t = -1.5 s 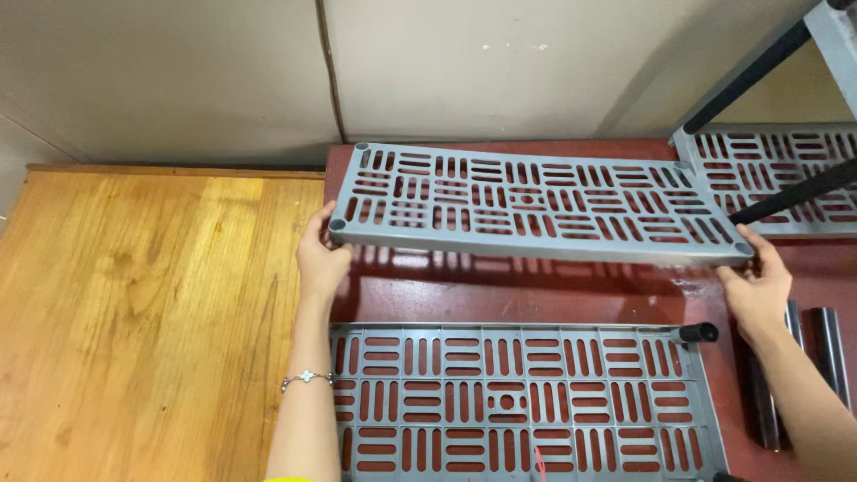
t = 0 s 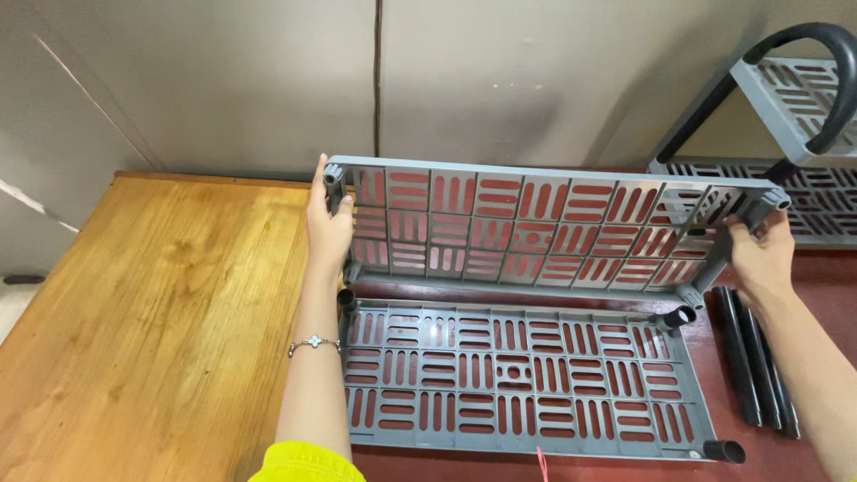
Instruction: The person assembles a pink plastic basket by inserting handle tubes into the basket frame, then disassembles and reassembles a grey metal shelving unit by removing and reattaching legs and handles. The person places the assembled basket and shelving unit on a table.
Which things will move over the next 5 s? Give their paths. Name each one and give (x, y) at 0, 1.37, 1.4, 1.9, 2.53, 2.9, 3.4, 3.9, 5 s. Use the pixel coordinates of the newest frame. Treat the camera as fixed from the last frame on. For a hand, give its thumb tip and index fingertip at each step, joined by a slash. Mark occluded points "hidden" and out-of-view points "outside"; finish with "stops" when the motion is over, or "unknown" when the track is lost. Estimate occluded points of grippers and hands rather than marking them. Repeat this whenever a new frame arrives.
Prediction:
grey slotted shelf panel without feet: (533, 236) (494, 264) (494, 264) (494, 264) (494, 264) hidden hidden hidden hidden
grey slotted shelf panel with black feet: (513, 372) (515, 391) (516, 387) (523, 392) (513, 266) (507, 269) (497, 285) (496, 292) (529, 351)
left hand: (348, 201)/(324, 158) (356, 348)/(327, 321) (356, 354)/(331, 328) (341, 375)/(331, 362) (318, 273)/(318, 251) (340, 277)/(336, 259) (329, 297)/(326, 274) (332, 302)/(332, 294) (381, 329)/(347, 308)
right hand: (731, 224)/(749, 203) (675, 286)/(667, 272) (680, 289)/(671, 273) (696, 368)/(699, 356) (703, 283)/(697, 264) (673, 277)/(673, 257) (653, 294)/(656, 271) (652, 303)/(659, 277) (806, 401)/(821, 383)

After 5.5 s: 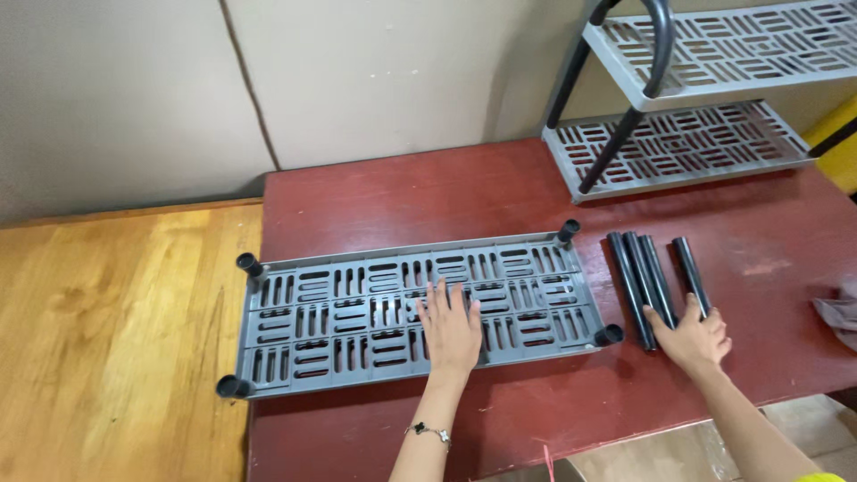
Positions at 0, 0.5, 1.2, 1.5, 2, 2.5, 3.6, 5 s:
grey slotted shelf panel with black feet: (418, 309) (408, 314) (408, 314) (408, 314) (408, 314) (427, 319) (568, 369) outside
bunch of straight black tubes: (651, 285) (631, 282) (590, 216) (479, 314) (466, 307) outside stops
left hand: (475, 302)/(455, 283) (494, 303)/(471, 278) (474, 316)/(460, 302) (433, 346)/(428, 332) (315, 362)/(302, 337) (251, 347)/(234, 335) (396, 318)/(389, 298) outside/(793, 476)
right hand: (644, 312)/(691, 291) (621, 303)/(676, 270) (587, 255)/(608, 224) (521, 349)/(490, 291) (439, 341)/(431, 288) (544, 271)/(552, 256) (721, 431)/(760, 413) outside

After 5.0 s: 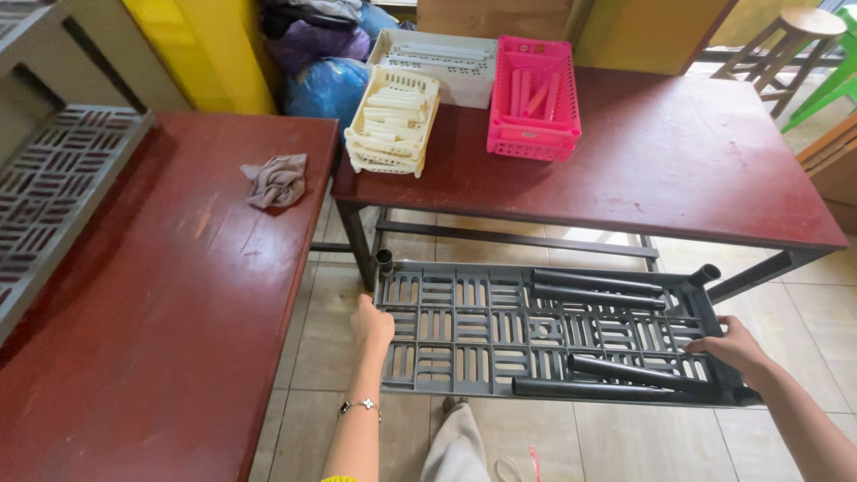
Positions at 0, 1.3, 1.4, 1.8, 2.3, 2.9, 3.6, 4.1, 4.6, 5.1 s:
grey slotted shelf panel with black feet: (544, 329) (636, 260) (645, 259) (649, 246) (655, 223) (656, 212) (659, 158) (659, 137) (662, 129) (656, 136)
left hand: (379, 313)/(371, 300) (528, 212)/(514, 208) (537, 214)/(523, 210) (559, 205)/(534, 191) (656, 208)/(642, 175) (623, 228)/(637, 192) (626, 165)/(636, 135) (610, 142)/(612, 134) (614, 137)/(620, 119) (616, 142)/(620, 117)
right hand: (684, 347)/(708, 319) (778, 261)/(783, 248) (786, 258)/(790, 244) (788, 242)/(787, 230) (735, 203)/(749, 195) (723, 187)/(736, 180) (704, 160)/(706, 145) (702, 137)/(705, 135) (711, 159)/(709, 133) (706, 183)/(711, 153)

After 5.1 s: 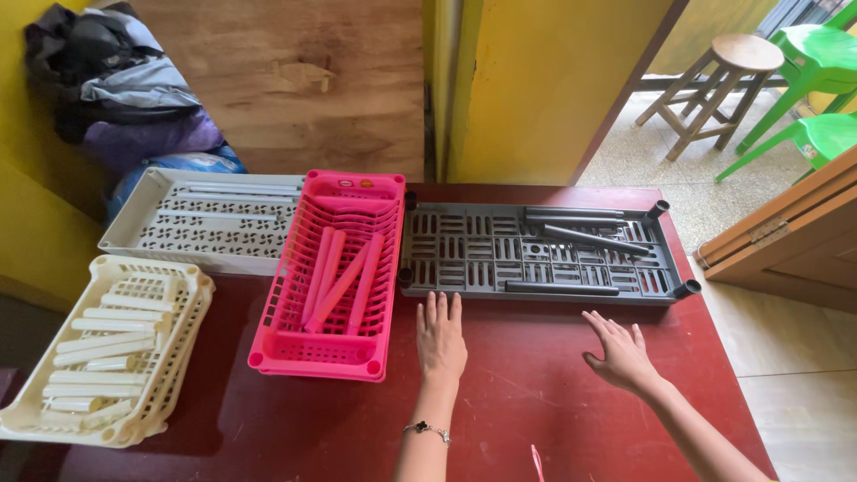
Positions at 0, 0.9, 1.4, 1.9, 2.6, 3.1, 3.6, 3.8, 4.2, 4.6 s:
left hand: (451, 328)/(453, 291) outside outside outside outside outside outside outside outside outside
right hand: (585, 357)/(587, 311) (481, 429)/(466, 384) outside/(245, 477) outside outside outside outside outside outside outside

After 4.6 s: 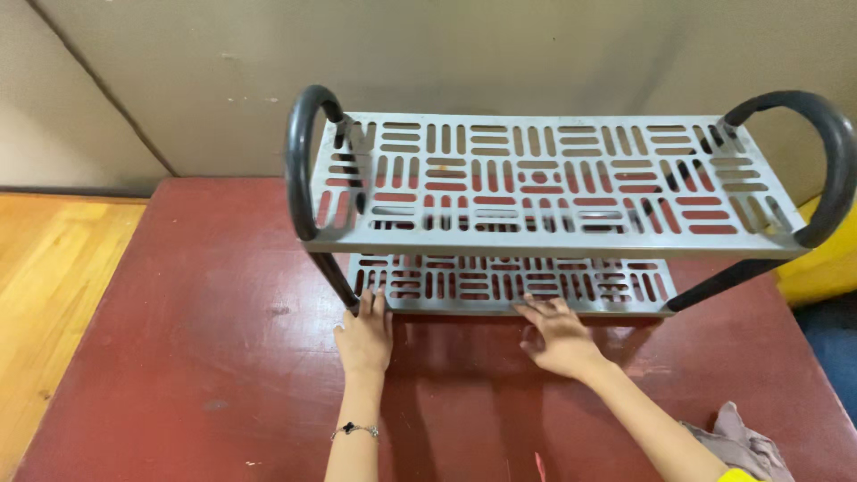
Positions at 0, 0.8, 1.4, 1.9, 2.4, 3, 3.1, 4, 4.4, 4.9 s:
grey two-tier rack: (525, 222) (521, 234) (500, 230) (493, 234) (488, 235) (473, 241) (470, 248) stops
curved black handle: (820, 123) (820, 123) (755, 149) (770, 134) (777, 132) (772, 154) (779, 165) (810, 183) (821, 176) outside
left hand: (386, 314)/(377, 292) (744, 203)/(744, 194) (714, 228)/(704, 194) (708, 226)/(700, 194) (707, 230)/(692, 197) (694, 252)/(678, 213) (693, 270)/(678, 229) (664, 200)/(646, 164) stops
right hand: (527, 346)/(519, 304) (812, 249)/(787, 238) (757, 231)/(760, 208) (779, 213)/(771, 207) (793, 207)/(778, 201) (791, 186)/(754, 186) (751, 186)/(745, 179) (694, 162)/(696, 150) (715, 151)/(721, 143) (746, 185)/(754, 186)

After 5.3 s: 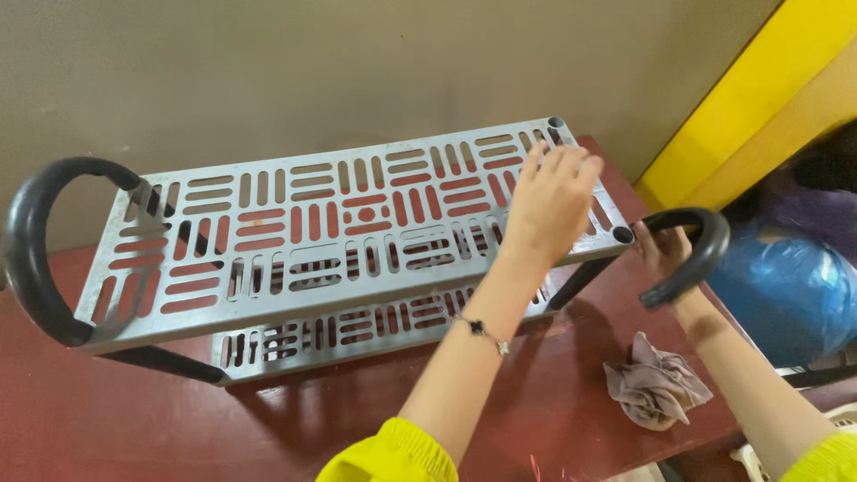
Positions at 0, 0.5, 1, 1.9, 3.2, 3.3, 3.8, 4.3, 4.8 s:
grey two-tier rack: (372, 252) (372, 252) (372, 252) (360, 248) (382, 248) (383, 249) (396, 238) (411, 243) (388, 242)
curved black handle: (710, 236) (608, 319) (516, 342) (436, 405) (436, 405) (436, 405) (436, 405) (436, 405) hidden
curved black handle: (29, 212) (29, 212) (29, 212) (17, 225) (64, 223) (78, 219) (82, 216) (187, 192) (195, 189)
crumpled mauve cloth: (653, 384) (653, 384) (647, 355) (468, 473) hidden hidden hidden hidden hidden
left hand: (579, 185)/(593, 163) (586, 350)/(581, 318) (478, 393)/(465, 366) (32, 350)/outside (134, 239)/(157, 226) (126, 238)/(149, 224) (106, 246)/(102, 225) (139, 217)/(118, 207) (124, 213)/(108, 201)
right hand: (637, 229)/(640, 225) (636, 344)/(640, 325) (630, 366)/(624, 324) (187, 342)/(157, 331) (90, 370)/(84, 341) (103, 363)/(96, 333) (101, 310)/(75, 306) (139, 227)/(145, 214) (102, 207)/(114, 197)

